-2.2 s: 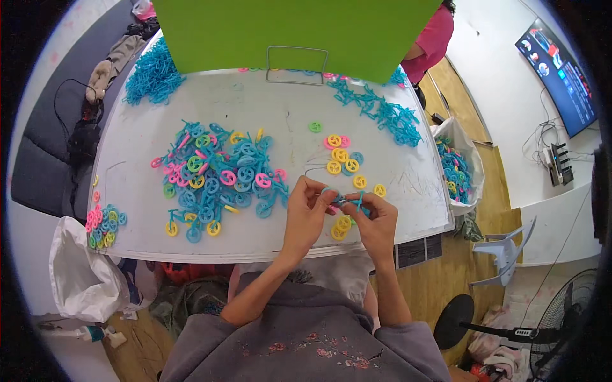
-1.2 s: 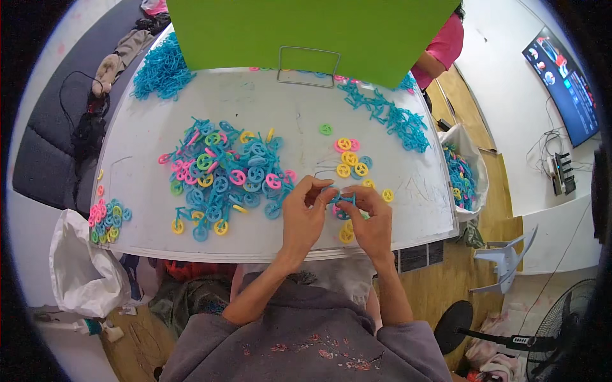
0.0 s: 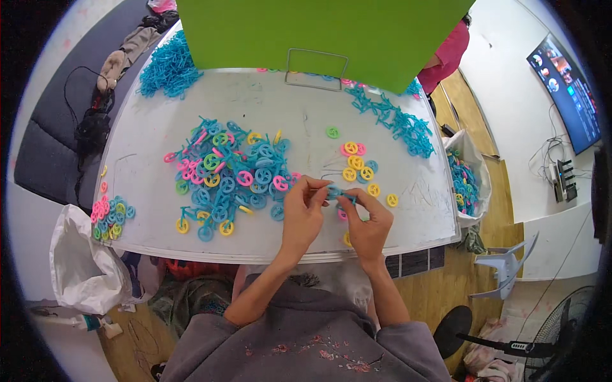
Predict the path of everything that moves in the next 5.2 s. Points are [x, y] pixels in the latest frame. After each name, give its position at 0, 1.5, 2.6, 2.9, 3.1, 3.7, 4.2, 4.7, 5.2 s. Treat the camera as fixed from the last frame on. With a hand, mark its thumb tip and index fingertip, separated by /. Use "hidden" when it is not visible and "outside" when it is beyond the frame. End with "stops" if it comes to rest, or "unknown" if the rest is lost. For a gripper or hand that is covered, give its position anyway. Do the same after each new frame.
teal toy bicycle with blue wheels: [341, 196] [301, 203] [292, 206] stops
teal toy bicycle frame: hidden [402, 137] [366, 192] [368, 201] [380, 194] [386, 204] [382, 205] [394, 204] [374, 210]
pink toy wheel: [342, 214] [342, 214] [342, 214] [342, 214] [342, 214] [346, 217] [347, 216] [364, 195] [357, 201]
left hand: [324, 189]/[325, 182] [300, 198]/[303, 189] [353, 194]/[356, 188] [356, 198]/[358, 194] [346, 194]/[345, 184] [348, 221]/[349, 208] [342, 217]/[344, 208] [361, 196]/[361, 184] [358, 203]/[361, 195]
right hand: [344, 199]/[348, 195] [402, 140]/[407, 132] [364, 202]/[373, 183] [366, 207]/[367, 192] [373, 200]/[375, 191] [378, 206]/[381, 200] [376, 207]/[378, 201] [386, 204]/[388, 199] [367, 210]/[369, 205]

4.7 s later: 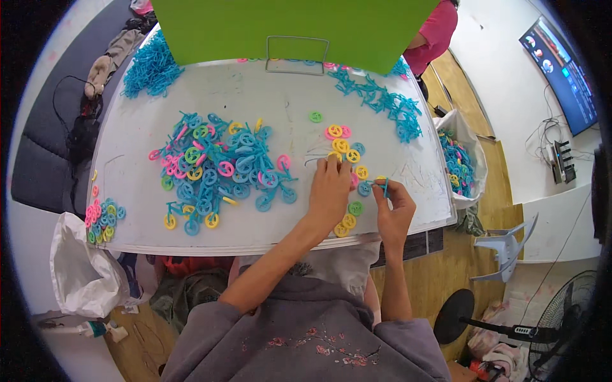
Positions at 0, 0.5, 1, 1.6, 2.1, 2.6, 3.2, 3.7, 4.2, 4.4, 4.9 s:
teal toy bicycle frame: [383, 187] [363, 194] [360, 191] [351, 192] [346, 195] [340, 190] [357, 194] [378, 175] [375, 172] [380, 169] [368, 169]
pink toy wheel: [352, 180] [344, 186] [342, 187] [339, 183] [339, 186] [333, 176] hidden hidden hidden hidden hidden
pink toy wheel: [330, 133] [330, 133] [330, 133] [330, 133] [330, 133] [330, 133] [330, 133] hidden hidden hidden [341, 152]
left hand: [349, 180]/[349, 168] [345, 187]/[348, 179] [341, 186]/[346, 178] [334, 182]/[338, 173] [335, 182]/[338, 178] [329, 174]/[328, 172] [347, 163]/[350, 159] [339, 132]/[334, 122] [337, 141]/[339, 126] [336, 143]/[336, 127] [342, 150]/[338, 140]
right hand: [376, 187]/[378, 182] [356, 194]/[358, 190] [351, 195]/[353, 189] [350, 192]/[352, 184] [345, 191]/[345, 188] [340, 183]/[341, 178] [360, 194]/[361, 178] [373, 179]/[376, 171] [368, 174]/[371, 169] [371, 171]/[374, 166] [365, 172]/[366, 168]

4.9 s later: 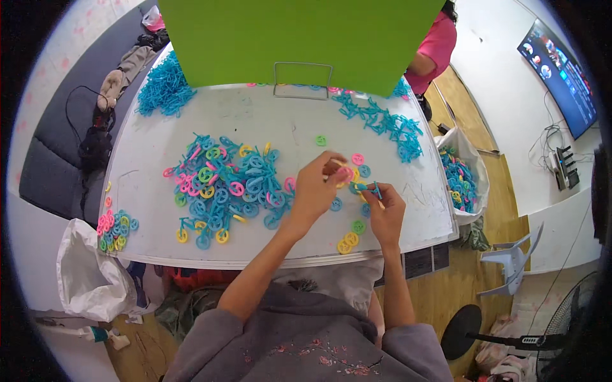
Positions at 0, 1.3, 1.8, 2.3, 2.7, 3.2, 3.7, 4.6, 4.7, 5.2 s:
teal toy bicycle frame: [370, 189] [353, 196] [353, 197] [354, 197] [300, 194] [292, 196] hidden hidden hidden [315, 190]
pink toy wheel: hidden hidden [348, 210] [324, 208] [303, 206] [296, 208] hidden hidden hidden hidden
pink toy wheel: [344, 174] [339, 197] [340, 198] [337, 196] [288, 192] [276, 191] [305, 189] stops
teal toy bicycle frame: hidden hidden hidden hidden hidden hidden [372, 188] [377, 202] [372, 204] [364, 205]
blue toy wheel: [335, 203] [335, 203] [335, 203] [335, 203] [335, 203] [335, 203] [340, 201] [349, 195] [353, 200] [348, 202]
left hand: [345, 171]/[341, 162] [327, 195]/[336, 189] [326, 195]/[333, 189] [328, 195]/[329, 190] [292, 199]/[292, 185] [281, 195]/[280, 177] [365, 195]/[365, 176] [348, 196]/[344, 190] [348, 198]/[347, 197] [345, 203]/[343, 200]
right hand: [367, 192]/[368, 188] [350, 201]/[351, 198] [350, 196]/[346, 197] [351, 197]/[355, 196] [400, 163]/[402, 160] [417, 153]/[419, 153] [383, 208]/[384, 201] [370, 204]/[371, 196] [365, 207]/[366, 199] [358, 208]/[359, 202]

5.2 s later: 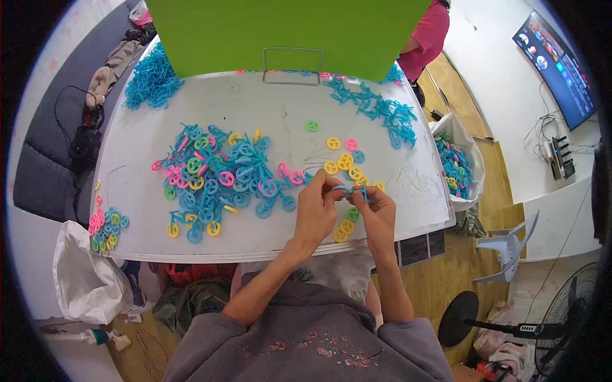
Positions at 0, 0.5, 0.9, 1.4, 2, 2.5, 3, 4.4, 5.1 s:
teal toy bicycle frame: [359, 192] [348, 193] [345, 200] [339, 197] [335, 194] [347, 204] [395, 194] [360, 189] [337, 188]
blue toy wheel: [341, 189] [336, 188] [337, 188] [334, 183] [330, 177] hidden hidden [354, 205] hidden
blue toy wheel: hidden hidden hidden hidden hidden hidden hidden [346, 188] [319, 186]
left hand: [339, 190]/[336, 188] [334, 187]/[337, 177] [333, 184]/[340, 174] [329, 179]/[333, 170] [323, 177]/[325, 168] [338, 172]/[345, 174] [362, 194]/[359, 186] [334, 186]/[341, 184] [322, 192]/[322, 179]
right hand: [352, 196]/[353, 189] [351, 195]/[353, 187] [345, 196]/[350, 191] [344, 190]/[343, 188] [341, 188]/[342, 181] [349, 212]/[349, 194] [390, 197]/[396, 190] [361, 188]/[353, 191] [359, 194]/[355, 182]

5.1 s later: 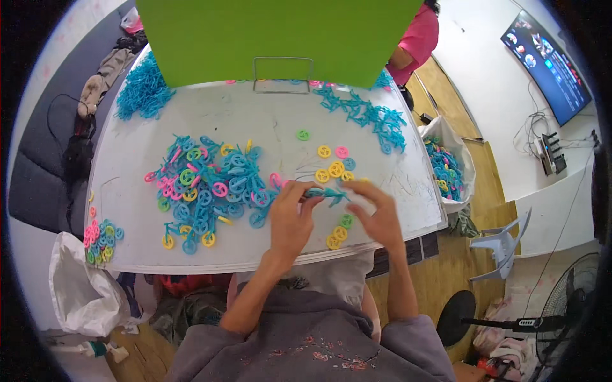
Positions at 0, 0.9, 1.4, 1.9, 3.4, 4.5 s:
pink toy wheel: [287, 185] [281, 173] stops
blue toy wheel: [386, 148] [392, 153] [383, 171] stops
teal toy bicycle frame: hidden hidden hidden hidden [358, 191] [361, 211]
green toy wheel: [345, 221] [345, 221] [345, 221] [345, 221] [345, 221] [340, 203]
left hand: [316, 199]/[316, 187] [276, 197]/[273, 180] [306, 205]/[310, 185] [315, 210]/[319, 192] [346, 196]/[341, 180] [344, 204]/[338, 199]
right hand: [352, 201]/[349, 189] [396, 151]/[393, 149] [383, 139]/[387, 135] [383, 140]/[385, 137] [360, 197]/[363, 179] [354, 216]/[354, 203]

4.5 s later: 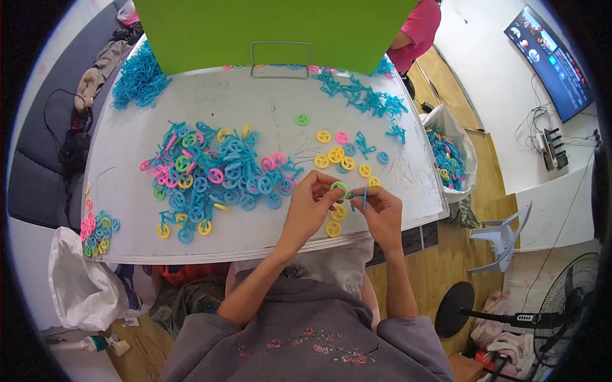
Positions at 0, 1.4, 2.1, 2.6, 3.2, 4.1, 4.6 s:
teal toy bicycle frame: [360, 198] [344, 198] [339, 195] [377, 175] [353, 178] stops
green toy wheel: [338, 189] [336, 188] [328, 182] hidden hidden hidden [348, 199]
green toy wheel: [302, 120] [302, 120] [302, 120] [315, 142] [331, 170] [336, 178] [338, 179]
left hand: [342, 190]/[336, 185] [328, 185]/[333, 180] [322, 177]/[325, 174] [303, 117]/[301, 107] [327, 164]/[326, 162] [328, 174]/[329, 171] [323, 175]/[332, 170]
right hand: [353, 203]/[353, 190] [343, 195]/[344, 189] [342, 200]/[341, 185] [369, 181]/[370, 173] [354, 182]/[356, 177] [348, 187]/[349, 182] [350, 181]/[343, 181]

